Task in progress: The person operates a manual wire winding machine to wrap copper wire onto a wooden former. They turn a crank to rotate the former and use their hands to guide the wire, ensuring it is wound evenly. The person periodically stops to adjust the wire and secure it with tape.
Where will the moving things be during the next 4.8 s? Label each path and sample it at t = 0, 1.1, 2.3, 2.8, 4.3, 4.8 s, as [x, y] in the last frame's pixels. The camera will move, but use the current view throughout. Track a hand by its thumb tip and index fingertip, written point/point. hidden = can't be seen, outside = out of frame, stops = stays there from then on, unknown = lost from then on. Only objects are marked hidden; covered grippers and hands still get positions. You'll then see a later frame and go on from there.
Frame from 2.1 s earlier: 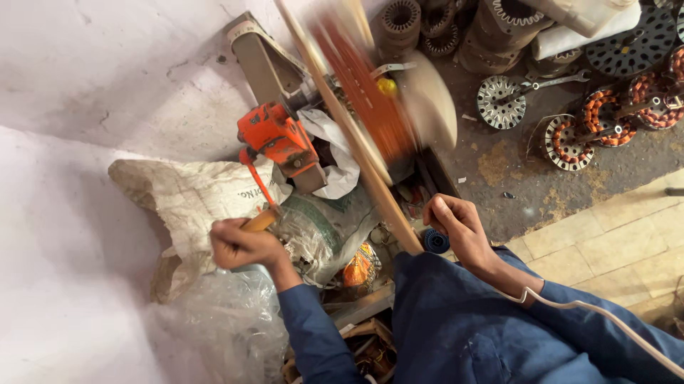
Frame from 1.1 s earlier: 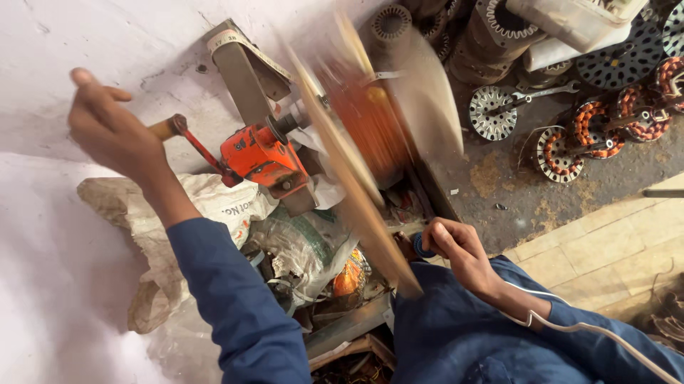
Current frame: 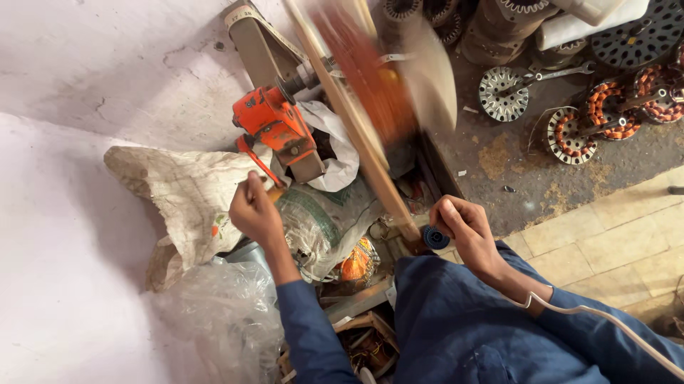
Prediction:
red crank with wooden handle: [274, 186] [187, 103] [259, 152] [269, 192] [215, 91] [242, 138]
wooden former with copper coil: [363, 80] [338, 50] [364, 69] [342, 35] [345, 36] [364, 71]
thin copper wire strand: [430, 183] [414, 162] [428, 182] [421, 167] [415, 164] [423, 176]
left hand: [250, 174]/[261, 181] [90, 60]/[133, 73] [256, 146]/[255, 145] [233, 194]/[240, 192] [160, 44]/[195, 73] [242, 118]/[249, 130]
right hand: [444, 201]/[434, 226] [430, 183]/[422, 207] [442, 201]/[432, 224] [436, 188]/[427, 213] [428, 186]/[418, 208] [436, 198]/[426, 221]

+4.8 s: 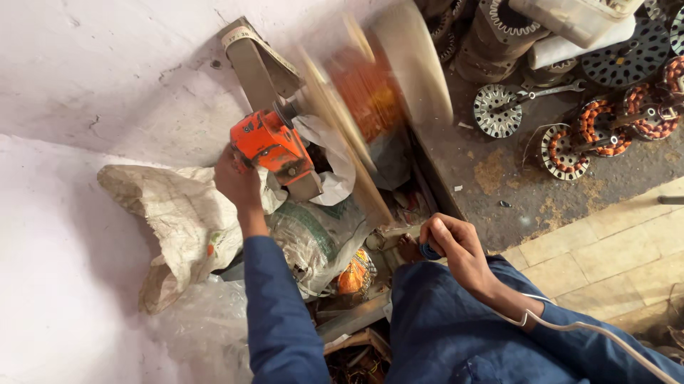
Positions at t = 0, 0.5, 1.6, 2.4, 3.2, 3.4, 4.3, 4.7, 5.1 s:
red crank with wooden handle: [239, 158] [273, 205] [191, 161] [211, 114] [252, 183] [272, 203] [206, 183] [180, 130] [196, 110]
wooden former with copper coil: [361, 91] [361, 100] [350, 98] [358, 107] [360, 106] [344, 86] [348, 98] [328, 67] [339, 90]
thin copper wire strand: [421, 197] [425, 198] [415, 182] [416, 192] [424, 200] [422, 195] [416, 191] [409, 177] [413, 182]
left hand: [239, 138]/[246, 149] [239, 202]/[254, 208] [70, 108]/[109, 128] [167, 72]/[192, 93] [254, 177]/[258, 181] [243, 202]/[242, 201] [88, 160]/[89, 164] [111, 68]/[115, 87] [135, 62]/[168, 81]
right hand: [435, 220]/[425, 242] [436, 222]/[426, 243] [426, 202]/[416, 227] [427, 213]/[417, 236] [437, 223]/[427, 245] [439, 223]/[428, 244] [426, 205]/[416, 229] [426, 207]/[417, 231] [427, 212]/[419, 235]

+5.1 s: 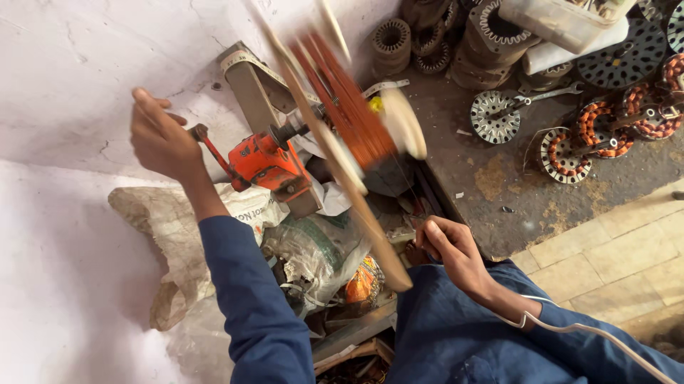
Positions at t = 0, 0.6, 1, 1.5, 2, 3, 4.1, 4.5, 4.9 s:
red crank with wooden handle: [200, 133] [238, 172] [261, 199] [260, 235] [216, 206] [206, 132] [268, 206] [264, 236] [230, 221]
wooden former with copper coil: [337, 107] [326, 78] [331, 84] [323, 79] [333, 101] [327, 76] [331, 85] [349, 119] [330, 92]
thin copper wire strand: [413, 194] [418, 195] [418, 196] [411, 189] [412, 198] [400, 177] [412, 189] [415, 202] [409, 191]
left hand: [140, 92]/[172, 107] [235, 146]/[242, 153] [262, 196]/[269, 202] [200, 245]/[212, 238] [105, 205]/[141, 202] [159, 80]/[179, 107] [264, 200]/[263, 204] [232, 224]/[233, 227] [151, 235]/[165, 237]
right hand: [428, 223]/[422, 246] [439, 234]/[430, 256] [441, 234]/[433, 256] [431, 225]/[423, 247] [425, 216]/[415, 238] [428, 227]/[419, 250] [436, 233]/[426, 254] [430, 230]/[420, 252] [426, 219]/[417, 242]

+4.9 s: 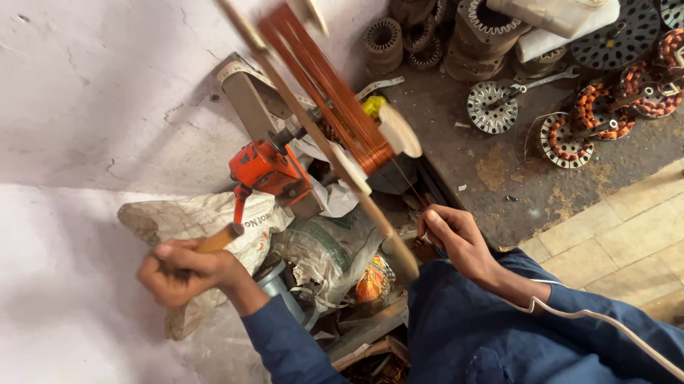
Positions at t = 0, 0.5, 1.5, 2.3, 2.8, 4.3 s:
red crank with wooden handle: [233, 228] [188, 175] [235, 185] [277, 236] [239, 237] [239, 183]
wooden former with copper coil: [323, 94] [342, 121] [311, 86] [343, 112] [315, 86] [329, 106]
left hand: [157, 246]/[171, 248] [123, 132]/[129, 144] [214, 136]/[233, 153] [243, 236]/[260, 244] [154, 263]/[182, 260] [229, 146]/[238, 155]
right hand: [428, 213]/[421, 236] [422, 209]/[415, 233] [429, 224]/[422, 246] [438, 227]/[431, 249] [428, 215]/[422, 238] [435, 228]/[428, 250]

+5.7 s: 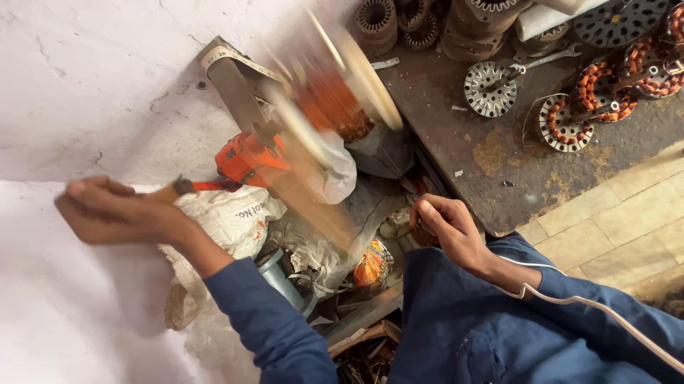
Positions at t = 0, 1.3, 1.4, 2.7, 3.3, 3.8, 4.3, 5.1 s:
red crank with wooden handle: [182, 187] [232, 182] [243, 189] [171, 162] [220, 150] [245, 193] [257, 238] [166, 154]
wooden former with copper coil: [323, 105] [320, 91] [329, 107] [311, 89] [305, 91] [315, 98] [303, 81] [293, 74]
thin copper wire strand: [401, 174] [406, 184] [408, 190] [398, 178] [403, 182] [404, 190] [396, 178] [395, 178]
left hand: [68, 188]/[107, 189] [255, 164]/[238, 167] [261, 181]/[253, 192] [86, 103]/[107, 131] [178, 118]/[208, 133] [252, 188]/[256, 193] [197, 252]/[214, 253] [78, 111]/[116, 132]
right hand: [423, 204]/[416, 227] [432, 222]/[424, 243] [432, 221]/[424, 243] [417, 205]/[411, 229] [426, 214]/[419, 237] [427, 218]/[420, 241] [422, 213]/[415, 236] [416, 206]/[410, 230]

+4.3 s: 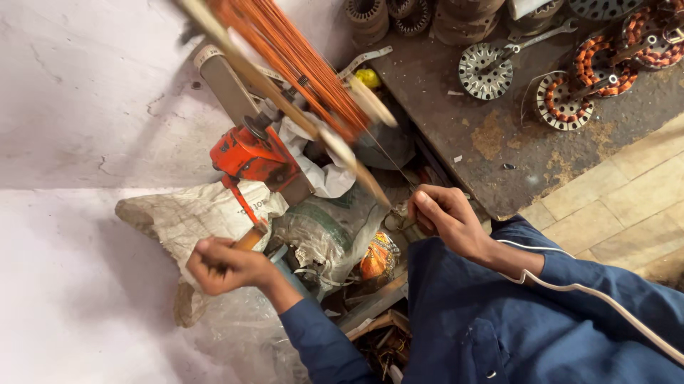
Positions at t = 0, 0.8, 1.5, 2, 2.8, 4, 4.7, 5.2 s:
red crank with wooden handle: [258, 228] [165, 150] [215, 159] [249, 187] [276, 202] [273, 211] [269, 202] [269, 202]
wooden former with copper coil: [294, 69] [284, 65] [294, 80] [319, 90] [342, 100] [320, 79] [303, 60] [302, 56]
thin copper wire strand: [391, 161] [390, 161] [395, 162] [402, 156] [415, 168] [397, 143] [399, 120] [318, 54]
left hand: [198, 242]/[216, 244] [76, 109]/[114, 130] [191, 133]/[220, 151] [248, 182]/[262, 185] [306, 201]/[282, 211] [300, 201]/[266, 211] [382, 118]/[385, 127] [393, 109]/[386, 105]
right hand: [418, 193]/[414, 218] [412, 187]/[408, 212] [415, 186]/[412, 211] [429, 187]/[423, 210] [428, 192]/[422, 214] [412, 163]/[409, 190] [410, 110]/[402, 96] [322, 52]/[317, 44]

